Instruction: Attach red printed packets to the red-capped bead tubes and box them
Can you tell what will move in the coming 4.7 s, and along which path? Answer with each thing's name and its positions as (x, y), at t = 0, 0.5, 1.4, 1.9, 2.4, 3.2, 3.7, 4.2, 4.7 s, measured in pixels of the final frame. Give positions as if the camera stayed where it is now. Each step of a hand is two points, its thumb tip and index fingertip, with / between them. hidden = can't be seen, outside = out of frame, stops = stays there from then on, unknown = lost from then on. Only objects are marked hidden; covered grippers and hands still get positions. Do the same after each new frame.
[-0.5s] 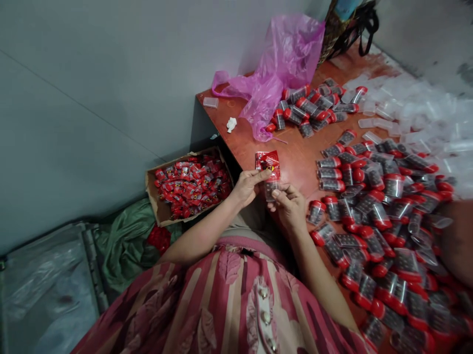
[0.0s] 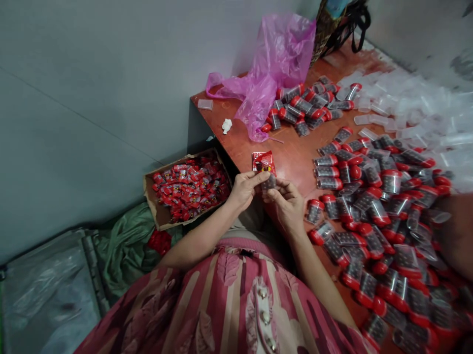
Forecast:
red printed packet: (266, 168) (234, 172) hidden hidden hidden hidden hidden hidden hidden
red-capped bead tube: (268, 179) (239, 176) hidden hidden hidden hidden hidden hidden hidden
red printed packet: hidden (260, 162) (270, 159) (257, 163) (239, 161) (261, 165) (263, 166) (260, 170) (250, 173)
red-capped bead tube: (274, 120) (274, 120) (274, 120) (276, 121) (283, 138) (268, 184) (267, 182) (262, 182) (256, 184)
left hand: (269, 173)/(267, 179) (241, 183)/(248, 185) (268, 170)/(271, 162) (259, 166)/(257, 173) (241, 158)/(240, 164) (267, 169)/(266, 172) (269, 173)/(268, 180) (270, 182)/(268, 188) (257, 179)/(257, 183)
right hand: (270, 190)/(274, 182) (266, 189)/(272, 185) (275, 162)/(281, 155) (279, 122)/(277, 120) (282, 138)/(278, 142) (271, 190)/(269, 185) (273, 187)/(267, 185) (268, 188)/(267, 189) (259, 197)/(267, 191)

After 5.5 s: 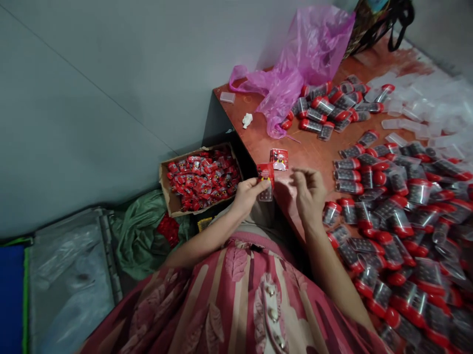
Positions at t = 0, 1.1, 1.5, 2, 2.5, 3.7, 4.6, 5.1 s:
red printed packet: (279, 159) (279, 159) (279, 159) (279, 159) (281, 158) (269, 162) (283, 163) (284, 162)
red-capped bead tube: (326, 131) (326, 131) (326, 131) (326, 131) (326, 131) (328, 135) (284, 180) (284, 177)
left hand: (271, 182)/(269, 186) (270, 182)/(273, 188) (274, 187)/(273, 191) (245, 178)/(250, 179) (279, 163)/(283, 160) (270, 157)/(265, 166) (287, 168)/(285, 172) (287, 170)/(286, 176)
right hand: (295, 173)/(293, 172) (274, 194)/(277, 193) (273, 193)/(278, 193) (278, 190)/(281, 188) (291, 175)/(292, 176) (325, 140)/(327, 141) (285, 190)/(289, 186) (288, 186)/(290, 182)

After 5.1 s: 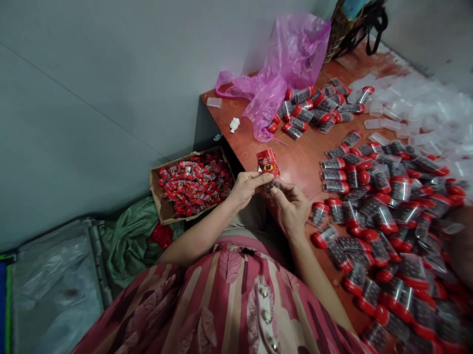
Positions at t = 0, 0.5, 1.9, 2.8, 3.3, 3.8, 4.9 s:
red printed packet: (268, 166) (261, 168) (231, 178) hidden hidden hidden hidden
red-capped bead tube: (271, 181) (265, 181) (238, 183) hidden hidden hidden hidden
red printed packet: hidden hidden (267, 163) (270, 158) (266, 167) (251, 164) (267, 166)
red-capped bead tube: (293, 131) (293, 131) (293, 131) (293, 131) (293, 131) (296, 135) (269, 189)
left hand: (272, 175)/(272, 180) (270, 178)/(267, 181) (236, 185)/(242, 186) (271, 168)/(275, 163) (269, 170)/(264, 178) (253, 163)/(251, 168) (270, 172)/(270, 175)
right hand: (274, 189)/(277, 185) (272, 189)/(275, 187) (255, 196)/(263, 191) (279, 163)/(285, 157) (283, 141)/(284, 141) (300, 141)/(296, 145) (275, 188)/(271, 187)

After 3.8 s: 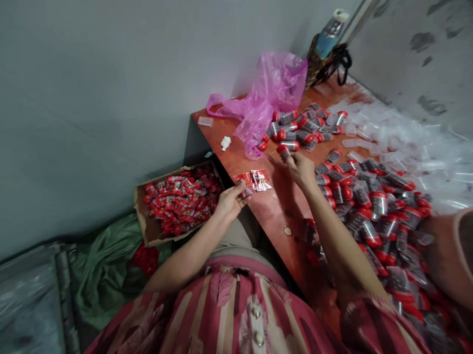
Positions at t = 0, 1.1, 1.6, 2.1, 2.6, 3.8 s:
red printed packet: (243, 184) (260, 187) (257, 185) (254, 189) (259, 193) (257, 192)
red-capped bead tube: (285, 155) (262, 209) (261, 206) (259, 206) (261, 209) (256, 208)
left hand: (246, 182)/(244, 187) (262, 193)/(263, 195) (264, 193)/(262, 197) (262, 198)/(260, 200) (261, 202)/(260, 209) (256, 204)/(255, 201)
right hand: (289, 160)/(285, 163) (268, 208)/(263, 206) (268, 207)/(264, 203) (264, 213)/(263, 209) (268, 213)/(266, 212) (258, 223)/(257, 213)

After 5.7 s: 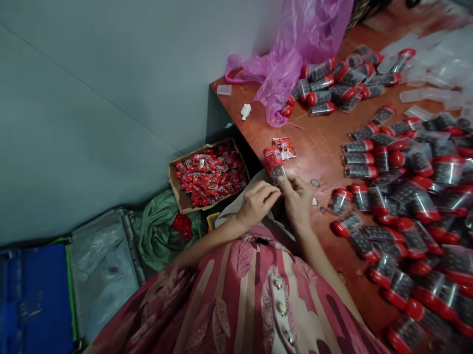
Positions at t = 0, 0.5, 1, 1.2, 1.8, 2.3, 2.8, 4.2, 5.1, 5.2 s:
red printed packet: (273, 159) (272, 157) (270, 161) (264, 163) (265, 164) (260, 165) (256, 170) (262, 170) stops
red-capped bead tube: (276, 169) (275, 170) (274, 172) (268, 174) (269, 175) (266, 175) (263, 179) stops
left hand: (276, 191)/(279, 195) (270, 167)/(270, 167) (277, 171)/(276, 177) (272, 166)/(272, 174) (264, 169)/(271, 177) (269, 170)/(273, 176) (265, 178)/(271, 178) (261, 184)/(264, 187) (261, 182)/(261, 186) (260, 183)/(260, 188)
right hand: (282, 176)/(279, 175) (278, 181)/(279, 176) (277, 184)/(281, 178) (273, 188)/(277, 182) (273, 184)/(278, 180) (270, 188)/(276, 184) (269, 192)/(277, 190) (266, 191)/(269, 184) (266, 191)/(268, 187) (266, 192)/(268, 190)

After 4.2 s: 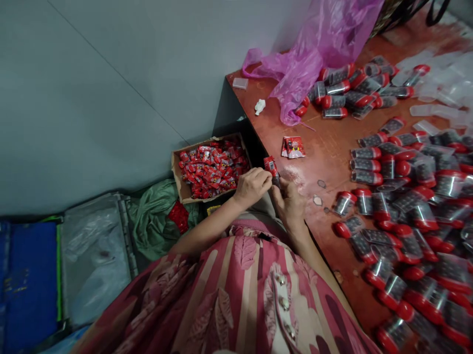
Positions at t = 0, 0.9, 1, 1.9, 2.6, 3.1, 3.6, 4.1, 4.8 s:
red printed packet: (271, 166) (270, 167) (268, 169) (269, 166) (265, 167) (280, 161) (281, 163) (279, 163) (278, 167)
left hand: (269, 179)/(271, 183) (268, 177)/(268, 182) (267, 178)/(266, 184) (260, 170)/(263, 174) (268, 173)/(274, 179) (270, 170)/(273, 171) (271, 176)/(274, 177) (272, 178)/(272, 173) (273, 178)/(273, 181)

